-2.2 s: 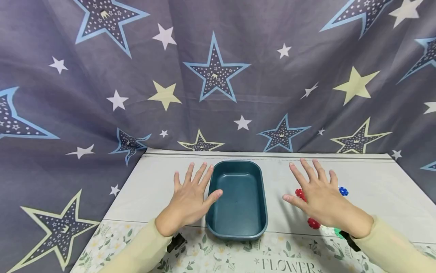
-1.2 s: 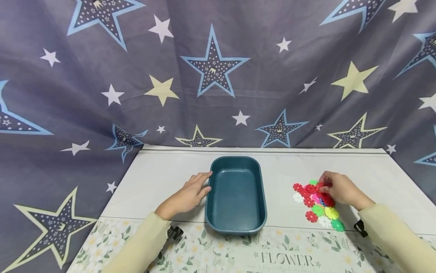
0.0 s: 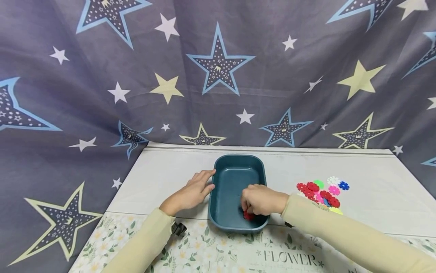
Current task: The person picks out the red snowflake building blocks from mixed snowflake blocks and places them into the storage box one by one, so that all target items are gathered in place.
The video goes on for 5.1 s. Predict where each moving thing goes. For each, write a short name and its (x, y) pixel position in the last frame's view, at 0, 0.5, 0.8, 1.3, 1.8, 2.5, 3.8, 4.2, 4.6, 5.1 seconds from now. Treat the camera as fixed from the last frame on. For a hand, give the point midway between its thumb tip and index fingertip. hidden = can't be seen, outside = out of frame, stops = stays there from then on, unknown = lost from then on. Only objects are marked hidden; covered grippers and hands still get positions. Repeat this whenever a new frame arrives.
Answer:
red snowflake block: (311, 186) (311, 186) (311, 186) (311, 186) (311, 186) (308, 184) (248, 205) stops
right hand: (243, 209) (241, 212) (242, 196) (286, 185) (310, 186) (303, 183) (243, 200) (241, 200) (256, 191) (300, 190)

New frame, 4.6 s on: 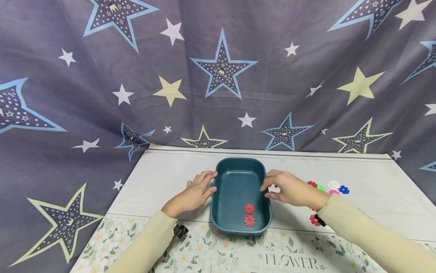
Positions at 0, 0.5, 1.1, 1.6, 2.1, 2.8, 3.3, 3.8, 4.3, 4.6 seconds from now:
red snowflake block: (308, 196) (308, 196) (307, 195) (290, 190) (259, 189) (248, 198) stops
right hand: (258, 194) (301, 193) (302, 196) (286, 189) (254, 187) (244, 193) (246, 182) (290, 174) (296, 190) (296, 189)

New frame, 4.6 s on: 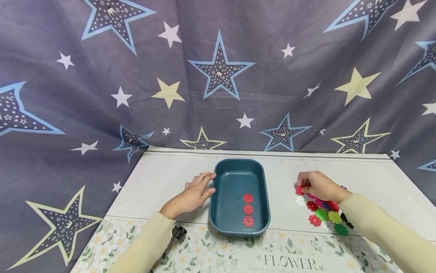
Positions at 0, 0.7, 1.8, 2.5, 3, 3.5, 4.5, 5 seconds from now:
red snowflake block: (300, 190) (265, 182) (248, 190) stops
red snowflake block: (309, 185) (309, 185) (309, 185) (309, 185) (308, 185) (302, 182) (247, 179) (246, 180)
right hand: (295, 189) (261, 180) (240, 178) (292, 177) (303, 186) (296, 182) (243, 177) (242, 175)

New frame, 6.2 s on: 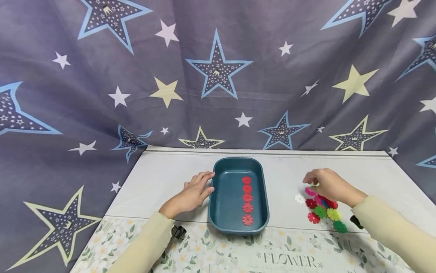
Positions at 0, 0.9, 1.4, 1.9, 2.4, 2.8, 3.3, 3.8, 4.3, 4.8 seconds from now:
red snowflake block: (333, 204) (330, 202) (326, 194) (281, 190) (228, 215) (225, 220) stops
right hand: (301, 186) (316, 196) (320, 194) (278, 190) (226, 213) (223, 216) (231, 204) (292, 195) (305, 206) (303, 200)

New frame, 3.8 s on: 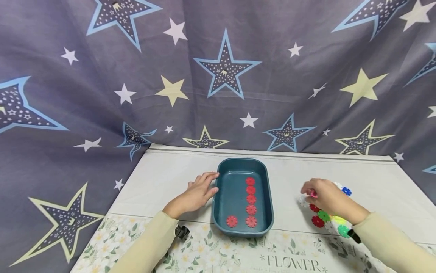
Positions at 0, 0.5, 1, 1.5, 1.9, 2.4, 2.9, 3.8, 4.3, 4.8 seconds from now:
red snowflake block: (314, 206) (314, 206) (312, 203) (293, 194) (264, 195) (236, 210) (232, 213) stops
red snowflake block: (332, 201) (332, 201) (332, 201) (332, 201) (332, 201) (332, 201) (332, 201) (335, 199) (337, 195) (327, 190)
right hand: (297, 198) (310, 210) (308, 203) (289, 194) (257, 195) (230, 207) (225, 209) (322, 200) (324, 200) (317, 193)

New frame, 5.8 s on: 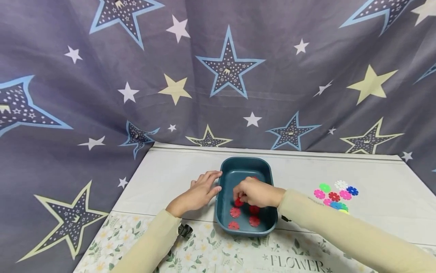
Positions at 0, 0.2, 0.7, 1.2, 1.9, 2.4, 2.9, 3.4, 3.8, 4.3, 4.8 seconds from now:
red snowflake block: (334, 196) (334, 196) (334, 196) (334, 196) (334, 196) (333, 196) (324, 187) (301, 185) (283, 187) (241, 195) (236, 194)
right hand: (233, 200) (230, 200) (230, 194) (277, 177) (327, 196) (325, 197) (318, 186) (297, 184) (279, 187) (237, 192) (231, 191)

